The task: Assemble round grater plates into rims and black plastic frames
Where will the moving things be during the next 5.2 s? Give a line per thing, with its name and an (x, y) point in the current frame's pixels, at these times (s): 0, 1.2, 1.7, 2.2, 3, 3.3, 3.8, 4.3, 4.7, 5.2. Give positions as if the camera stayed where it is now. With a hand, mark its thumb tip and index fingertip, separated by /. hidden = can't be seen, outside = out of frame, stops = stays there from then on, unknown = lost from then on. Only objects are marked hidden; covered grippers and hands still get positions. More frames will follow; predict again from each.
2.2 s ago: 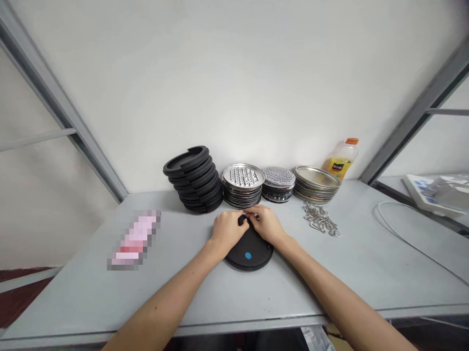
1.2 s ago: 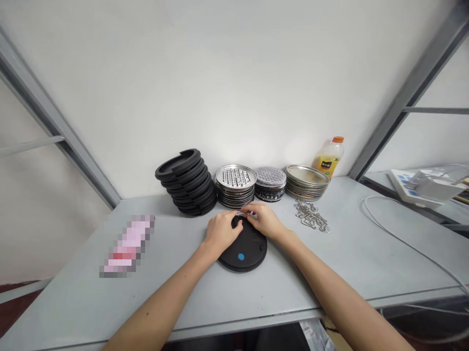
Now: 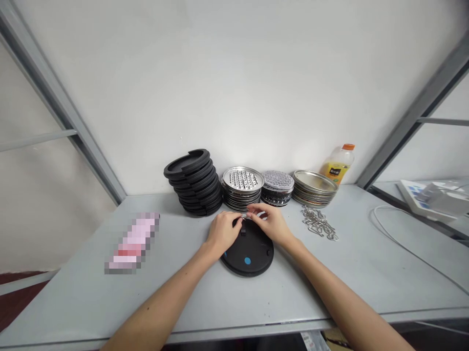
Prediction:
round grater in black plastic frame: (247, 248) (246, 248) (246, 247) (246, 247) (245, 248) (245, 247) (248, 241) (241, 224) (235, 218) (330, 181)
left hand: (241, 219)/(245, 215) (235, 211)/(238, 210) (238, 212)/(240, 215) (238, 217)/(241, 207) (234, 216)/(239, 209) (239, 211)/(239, 203) (221, 233)/(220, 223) (220, 226)/(225, 226) (208, 212)/(221, 227) (209, 213)/(235, 230)
right hand: (249, 213)/(246, 209) (246, 220)/(241, 219) (250, 217)/(244, 218) (249, 221)/(243, 220) (249, 221)/(244, 221) (249, 220)/(244, 222) (254, 217)/(252, 219) (266, 200)/(259, 224) (256, 210)/(246, 212) (316, 185)/(310, 184)

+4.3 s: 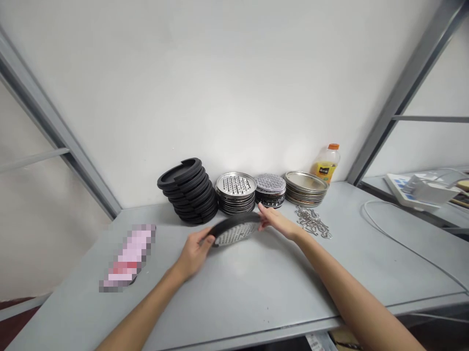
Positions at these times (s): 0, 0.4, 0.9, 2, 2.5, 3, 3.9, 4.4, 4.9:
round grater in black plastic frame: (236, 230) (229, 225) (316, 181) (205, 209) (225, 228) (222, 225) (223, 223) (224, 221) (218, 224)
left hand: (214, 234)/(220, 234) (202, 220)/(216, 235) (202, 221)/(230, 236) (189, 215)/(196, 213) (216, 241)/(215, 227) (209, 235)/(213, 223) (200, 233)/(214, 226) (211, 233)/(209, 223) (201, 219)/(206, 218)
right hand: (258, 204)/(254, 228) (249, 215)/(240, 218) (305, 186)/(298, 186) (261, 198)/(249, 204) (246, 227)/(240, 212) (253, 215)/(251, 219) (252, 217)/(254, 227) (258, 209)/(260, 223) (254, 203)/(249, 225)

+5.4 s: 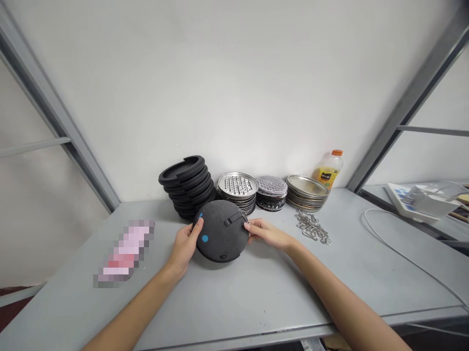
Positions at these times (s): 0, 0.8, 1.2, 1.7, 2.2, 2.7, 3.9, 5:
round grater in black plastic frame: (221, 231) (234, 231) (234, 232) (232, 249) (166, 264) (174, 247) stops
shallow rimmed metal dish: (308, 186) (308, 186) (308, 186) (308, 186) (308, 186) (308, 186) (308, 186) (303, 203)
left hand: (203, 220)/(209, 226) (214, 244)/(223, 234) (215, 244)/(227, 235) (219, 263)/(239, 245) (157, 296)/(176, 263) (217, 261)/(226, 244) (217, 232)/(222, 231) (221, 235)/(225, 227)
right hand: (244, 224)/(242, 237) (259, 201)/(242, 209) (252, 212)/(240, 209) (243, 224)/(238, 227) (245, 219)/(240, 223) (253, 219)/(250, 222) (278, 199)/(272, 194) (315, 178)/(305, 184)

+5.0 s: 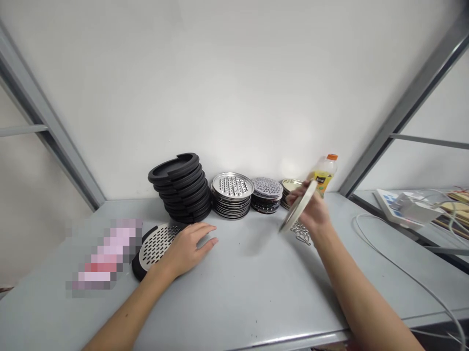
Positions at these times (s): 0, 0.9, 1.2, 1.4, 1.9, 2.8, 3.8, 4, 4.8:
shallow rimmed metal dish: (298, 207) (235, 244) stops
flat perforated metal disc: (267, 187) (267, 187) (267, 187) (267, 187) (267, 187) (268, 187) (289, 184) (290, 190) (236, 229)
left hand: (213, 240)/(217, 230) (205, 244)/(223, 240) (214, 246)/(224, 242) (216, 247)/(225, 244) (219, 249)/(225, 248) (219, 250)/(226, 248) (219, 251)/(224, 252) (220, 251)/(224, 251) (219, 240)/(220, 233)
right hand: (311, 183)/(301, 188) (269, 204)/(266, 200) (256, 214)/(253, 196) (249, 220)/(246, 201) (265, 208)/(267, 194) (275, 201)/(279, 185) (312, 188)/(313, 186) (312, 188)/(315, 186) (256, 219)/(260, 224)

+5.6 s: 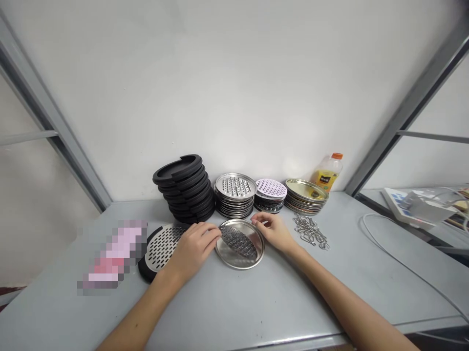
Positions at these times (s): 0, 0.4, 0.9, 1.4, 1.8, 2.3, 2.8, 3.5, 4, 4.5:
flat perforated metal disc: (239, 243) (240, 248) (240, 245) (237, 245) (239, 248) stops
left hand: (217, 236)/(223, 237) (219, 239)/(223, 239) (218, 242)/(223, 242) (219, 244)/(225, 244) (227, 260)/(224, 241) (227, 261)/(223, 240) (228, 265)/(225, 241) (228, 253)/(229, 235) (234, 273)/(234, 240) (235, 278)/(230, 238)
right hand: (253, 221)/(251, 223) (248, 228)/(241, 230) (248, 225)/(243, 232) (247, 234)/(241, 233) (248, 238)/(243, 233) (249, 240)/(243, 235) (250, 235)/(243, 235) (257, 221)/(254, 228) (248, 240)/(240, 224) (246, 244)/(239, 229)

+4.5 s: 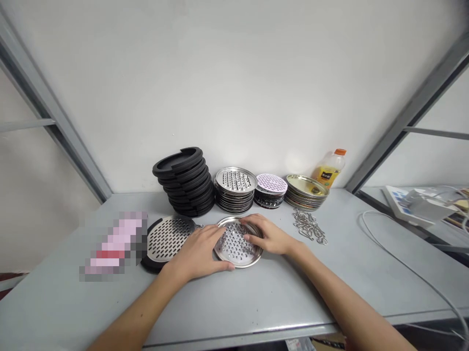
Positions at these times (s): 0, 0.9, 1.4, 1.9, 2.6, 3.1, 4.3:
right hand: (245, 237)/(238, 223) (245, 235)/(239, 225) (245, 235)/(240, 226) (246, 229)/(242, 225) (261, 212)/(257, 203) (245, 213)/(240, 195) (257, 203)/(249, 199)

